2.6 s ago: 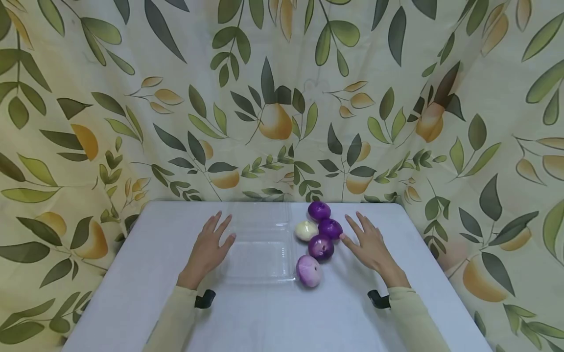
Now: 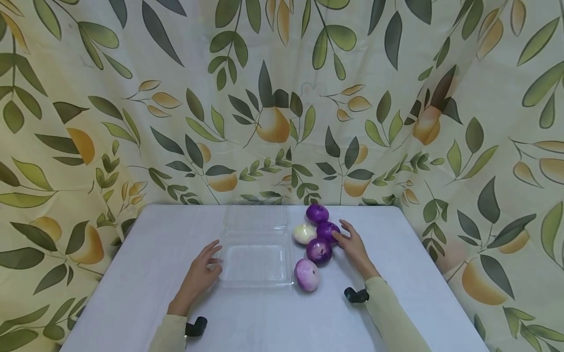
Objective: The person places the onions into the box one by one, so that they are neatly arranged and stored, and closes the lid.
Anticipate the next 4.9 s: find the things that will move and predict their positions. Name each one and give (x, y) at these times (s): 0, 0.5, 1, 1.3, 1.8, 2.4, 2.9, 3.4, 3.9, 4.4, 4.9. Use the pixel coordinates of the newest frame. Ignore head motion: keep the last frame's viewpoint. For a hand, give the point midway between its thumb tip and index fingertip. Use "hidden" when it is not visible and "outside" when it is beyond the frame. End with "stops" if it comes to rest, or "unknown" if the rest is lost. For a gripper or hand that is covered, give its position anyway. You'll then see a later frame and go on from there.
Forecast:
bright purple onion: (328, 233) (328, 232) (331, 231) (339, 228) (341, 228) (335, 226) (326, 229) (315, 234) (301, 240) (283, 247) (268, 254)
right hand: (346, 225) (341, 224) (344, 224) (352, 222) (354, 221) (348, 219) (338, 222) (327, 229) (313, 235) (294, 241) (279, 247)

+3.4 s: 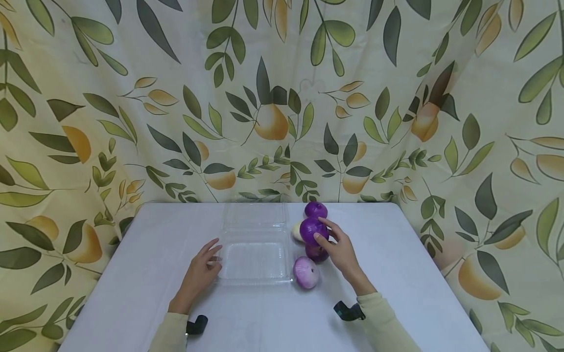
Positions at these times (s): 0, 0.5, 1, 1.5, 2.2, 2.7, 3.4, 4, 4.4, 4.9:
bright purple onion: (314, 232) (300, 237) (281, 245) (267, 251) (249, 256) (243, 254) (239, 253) stops
right hand: (326, 226) (311, 232) (293, 239) (278, 245) (260, 249) (252, 247) (249, 246) (247, 243) (249, 239) (255, 231)

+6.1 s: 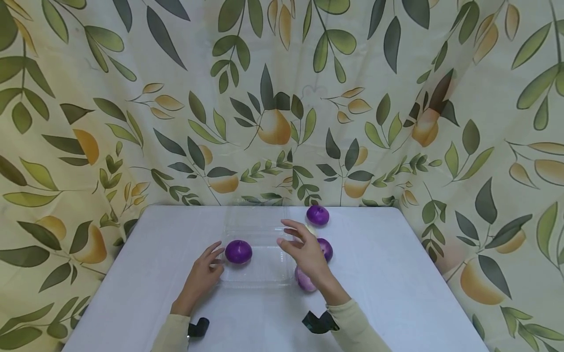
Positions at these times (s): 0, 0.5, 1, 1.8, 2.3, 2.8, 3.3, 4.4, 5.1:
pale pinkish-purple onion: (307, 277) (307, 277) (307, 277) (307, 277) (307, 277) (307, 277) (308, 275) (314, 270) (317, 257)
right hand: (289, 230) (311, 230) (329, 232) (342, 239) (340, 249) (332, 260) (325, 268) (326, 267) (328, 254)

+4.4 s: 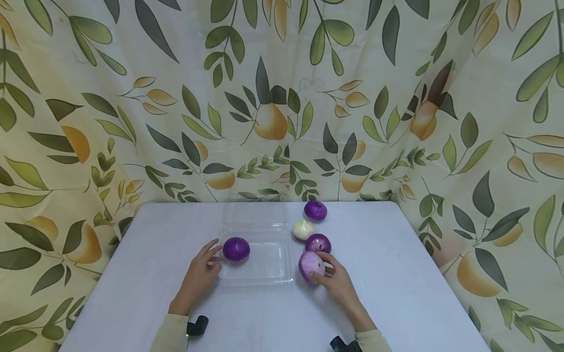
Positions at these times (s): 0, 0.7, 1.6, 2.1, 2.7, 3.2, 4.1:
pale pinkish-purple onion: (312, 267) (315, 253) (294, 246) (283, 249) (268, 256) (258, 258) (249, 264)
right hand: (324, 263) (326, 250) (306, 243) (296, 245) (281, 252) (269, 253) (259, 257)

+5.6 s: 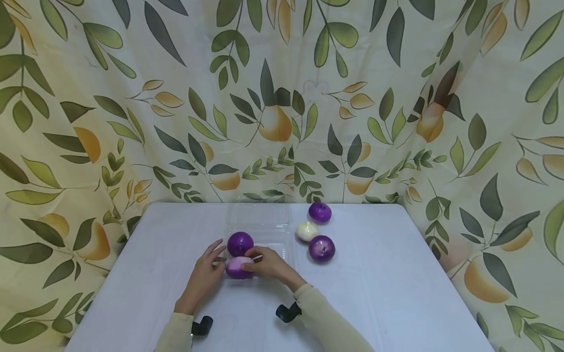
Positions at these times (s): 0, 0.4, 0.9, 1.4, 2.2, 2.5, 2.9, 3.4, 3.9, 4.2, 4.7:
right hand: (253, 261) (254, 259) (262, 251) (265, 242) (285, 233) (296, 228) (310, 226) (322, 225) (331, 229) (335, 232) (342, 235)

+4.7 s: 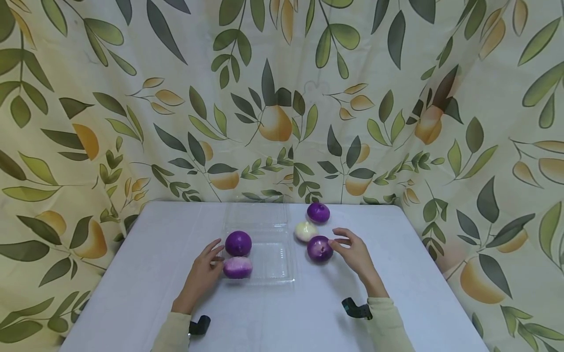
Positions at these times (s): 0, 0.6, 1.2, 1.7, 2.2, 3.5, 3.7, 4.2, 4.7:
dark purple onion with pale patch: (320, 248) (320, 248) (320, 248) (321, 250) (322, 244) (305, 238) (302, 240) (293, 244) (285, 249)
right hand: (341, 235) (339, 238) (332, 239) (332, 240) (334, 235) (318, 230) (314, 232) (305, 236) (297, 241)

